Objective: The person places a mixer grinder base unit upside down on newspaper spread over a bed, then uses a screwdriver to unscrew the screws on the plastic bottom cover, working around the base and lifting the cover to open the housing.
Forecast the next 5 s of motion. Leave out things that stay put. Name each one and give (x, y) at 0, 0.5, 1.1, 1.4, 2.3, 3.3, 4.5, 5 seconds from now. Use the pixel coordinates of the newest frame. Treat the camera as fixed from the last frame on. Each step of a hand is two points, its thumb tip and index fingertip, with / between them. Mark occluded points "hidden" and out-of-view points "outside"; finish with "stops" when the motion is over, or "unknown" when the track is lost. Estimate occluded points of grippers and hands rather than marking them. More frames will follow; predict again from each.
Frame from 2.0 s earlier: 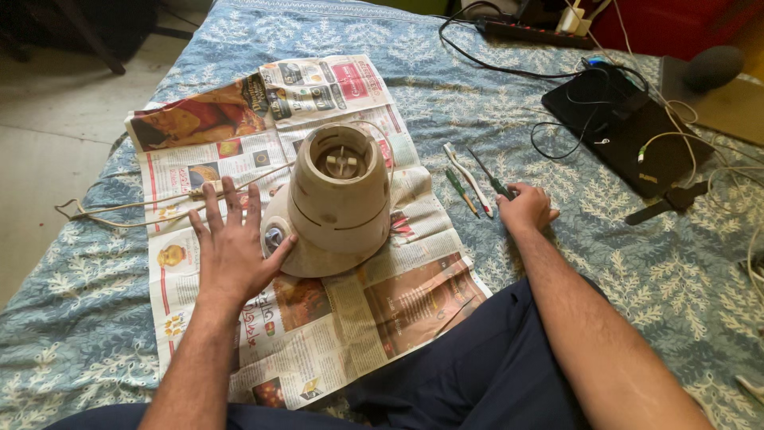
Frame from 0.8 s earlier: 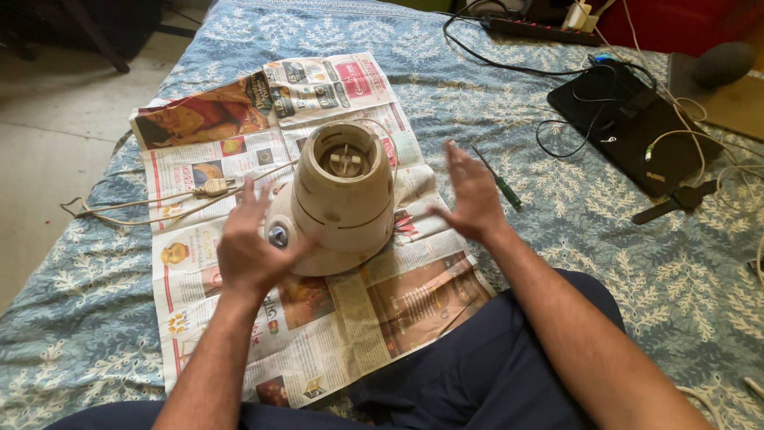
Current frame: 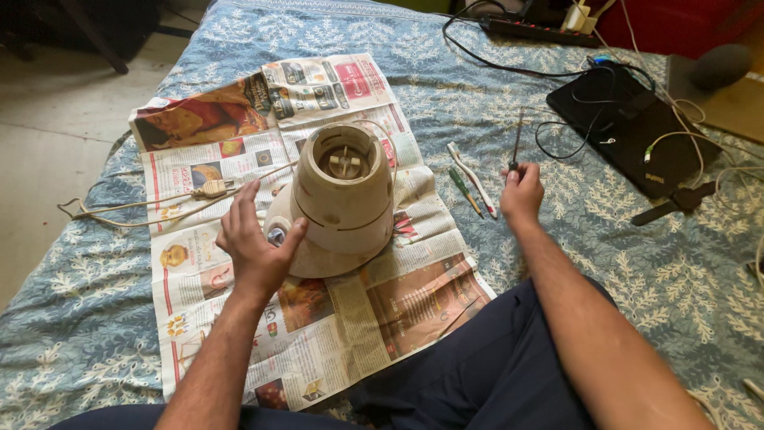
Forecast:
green-handled screwdriver: (514, 155) (390, 195) (435, 190) (408, 198) (440, 171) (415, 197) (427, 167) (424, 168)
left hand: (307, 224)/(256, 181) (324, 230)/(273, 180) (280, 224)/(273, 236) (306, 224)/(260, 199) (327, 278)/(278, 196) (265, 207)/(309, 237) unknown
right hand: (511, 170)/(513, 167) (410, 204)/(409, 198) (427, 186)/(416, 212) (404, 193)/(395, 211) (427, 186)/(420, 190) (388, 231)/(391, 215) (397, 187)/(416, 210) (396, 193)/(419, 216)

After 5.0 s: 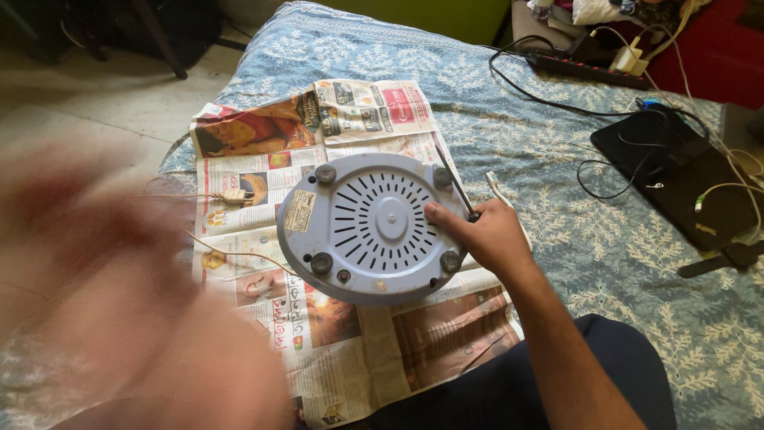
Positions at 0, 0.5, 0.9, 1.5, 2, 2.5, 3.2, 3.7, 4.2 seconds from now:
cream mixer grinder base: (374, 227) (384, 237) (380, 220) (373, 214) (392, 224) (379, 209) (388, 231) (377, 235) (367, 238)
green-handled screwdriver: (462, 195) (494, 206) (454, 173) (460, 172) (482, 204) (452, 156) (454, 170) (533, 216) (499, 249)
left hand: (260, 332)/outside (373, 225)/(329, 175) (364, 200)/(307, 179) (331, 189)/(334, 188) (344, 200)/(345, 200) (327, 206)/(322, 203) (361, 230)/(323, 207) (350, 232)/(316, 209) (339, 237)/(312, 215)
right hand: (432, 216)/(451, 241) (462, 208)/(485, 210) (418, 213)/(454, 206) (424, 188)/(444, 187) (462, 206)/(454, 208) (432, 170)/(427, 168) (438, 194)/(433, 183) (520, 228)/(513, 220) (517, 263)/(516, 248)

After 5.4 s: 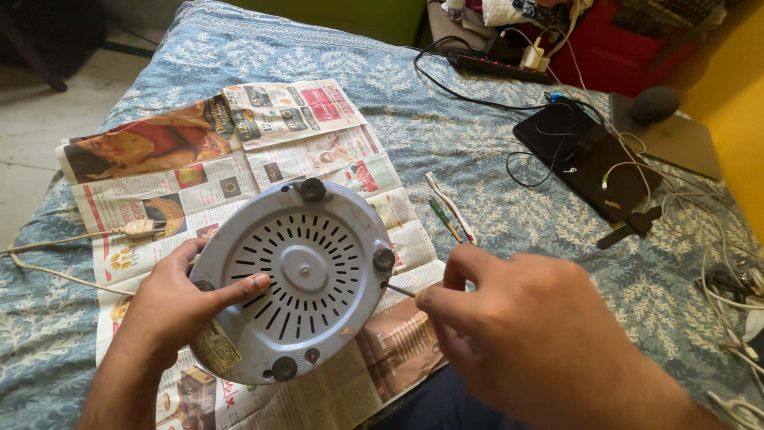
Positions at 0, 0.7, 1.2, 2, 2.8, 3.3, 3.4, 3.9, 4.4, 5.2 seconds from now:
cream mixer grinder base: (292, 279) (296, 279) (299, 262) (295, 262) (295, 262) (292, 267) (291, 270) (282, 277) (283, 276) (295, 259)
green-handled screwdriver: (408, 293) (395, 282) (399, 263) (394, 254) (400, 250) (388, 268) (392, 275) (405, 280) (393, 279) (397, 255)
left hand: (266, 280)/(230, 246) (271, 277)/(236, 247) (278, 264)/(260, 206) (206, 418)/outside (299, 418)/(85, 309) (340, 259)/(290, 170) (336, 267)/(281, 177) (327, 278)/(272, 187) (329, 277)/(273, 184) (345, 256)/(289, 170)
right hand: (439, 327)/(436, 313) (431, 316)/(424, 292) (439, 275)/(430, 271) (436, 256)/(408, 255) (429, 255)/(414, 254) (441, 293)/(422, 275) (447, 304)/(431, 281) (472, 320)/(450, 294) (438, 312)/(441, 293) (416, 271)/(443, 265)

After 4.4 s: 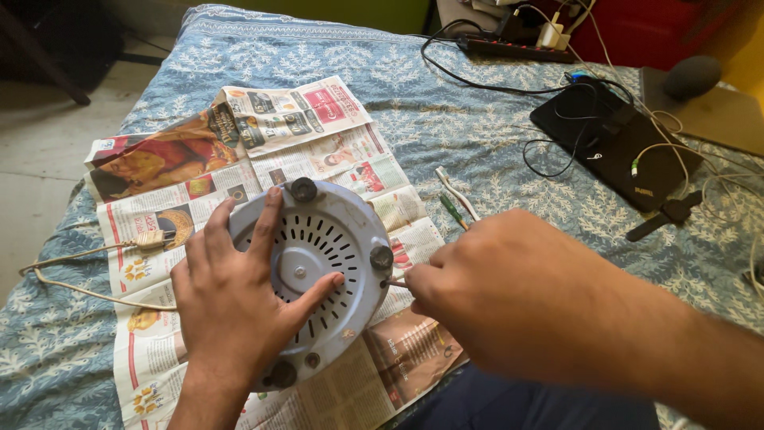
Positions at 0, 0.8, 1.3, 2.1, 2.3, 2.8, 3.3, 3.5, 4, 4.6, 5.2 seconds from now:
cream mixer grinder base: (290, 282) (302, 265) (303, 262) (296, 264) (298, 261) (303, 261) (304, 261) (305, 260) (307, 260) (305, 260) (300, 262)
green-handled screwdriver: (400, 284) (403, 259) (408, 270) hidden hidden hidden hidden hidden hidden hidden hidden
left hand: (337, 281)/(274, 189) (353, 259)/(291, 174) (355, 257)/(297, 171) (348, 258)/(287, 172) (350, 255)/(289, 171) (355, 253)/(295, 167) (355, 252)/(294, 168) (357, 252)/(296, 166) (357, 253)/(297, 167) (357, 254)/(296, 167) (351, 255)/(290, 171)
right hand: (448, 319)/(450, 298) (423, 276)/(452, 268) (434, 242)/(456, 227) (431, 257)/(459, 244) (439, 250)/(453, 250) (435, 266)/(463, 261) (451, 247)/(472, 247) (457, 260)/(485, 257) (441, 283)/(461, 264) (454, 251)/(466, 249) (428, 242)/(452, 234)

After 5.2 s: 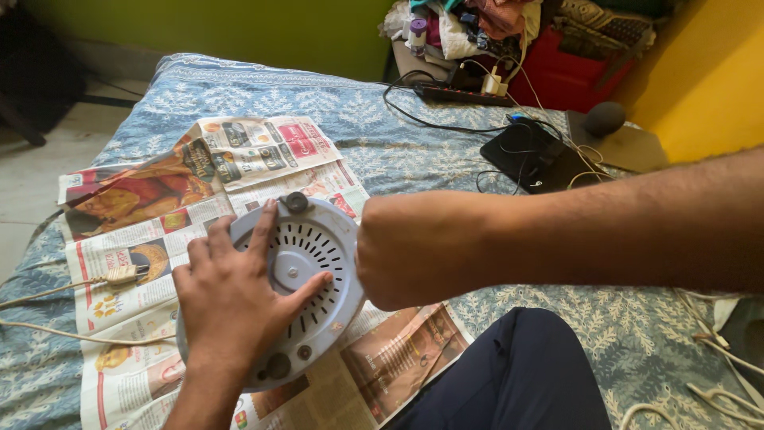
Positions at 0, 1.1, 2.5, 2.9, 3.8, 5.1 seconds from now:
right hand: (395, 262)/(416, 254) (375, 279)/(383, 266) (382, 275)/(382, 256) (384, 267)/(401, 258) (401, 270)/(418, 261) (399, 280)/(404, 270)

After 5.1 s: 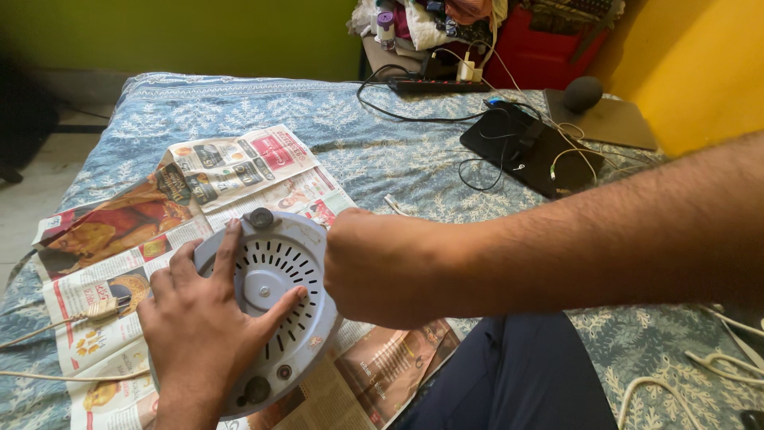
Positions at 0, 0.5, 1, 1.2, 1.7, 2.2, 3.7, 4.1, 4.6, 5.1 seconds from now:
cream mixer grinder base: (248, 311) (249, 311) (249, 310) (249, 310) (248, 311) (232, 312) (247, 232) (255, 247) (227, 284) (215, 284)
green-handled screwdriver: hidden hidden hidden hidden hidden (377, 253) (392, 255) (378, 269) (362, 263) (401, 260)
left hand: (300, 296)/(230, 225) (299, 296)/(230, 225) (301, 296)/(230, 225) (300, 296)/(231, 223) (297, 296)/(229, 225) (269, 297)/(201, 224) (313, 348)/(261, 255) (289, 337)/(224, 248) (164, 316)/(186, 297) (147, 304)/(174, 287)
right hand: (384, 282)/(388, 272) (386, 286)/(388, 271) (379, 277)/(399, 269) (367, 274)/(382, 265) (344, 260)/(347, 239) (391, 244)/(410, 234) (324, 236)/(280, 219) (332, 243)/(296, 231) (368, 229)/(328, 205) (387, 241)/(311, 199)

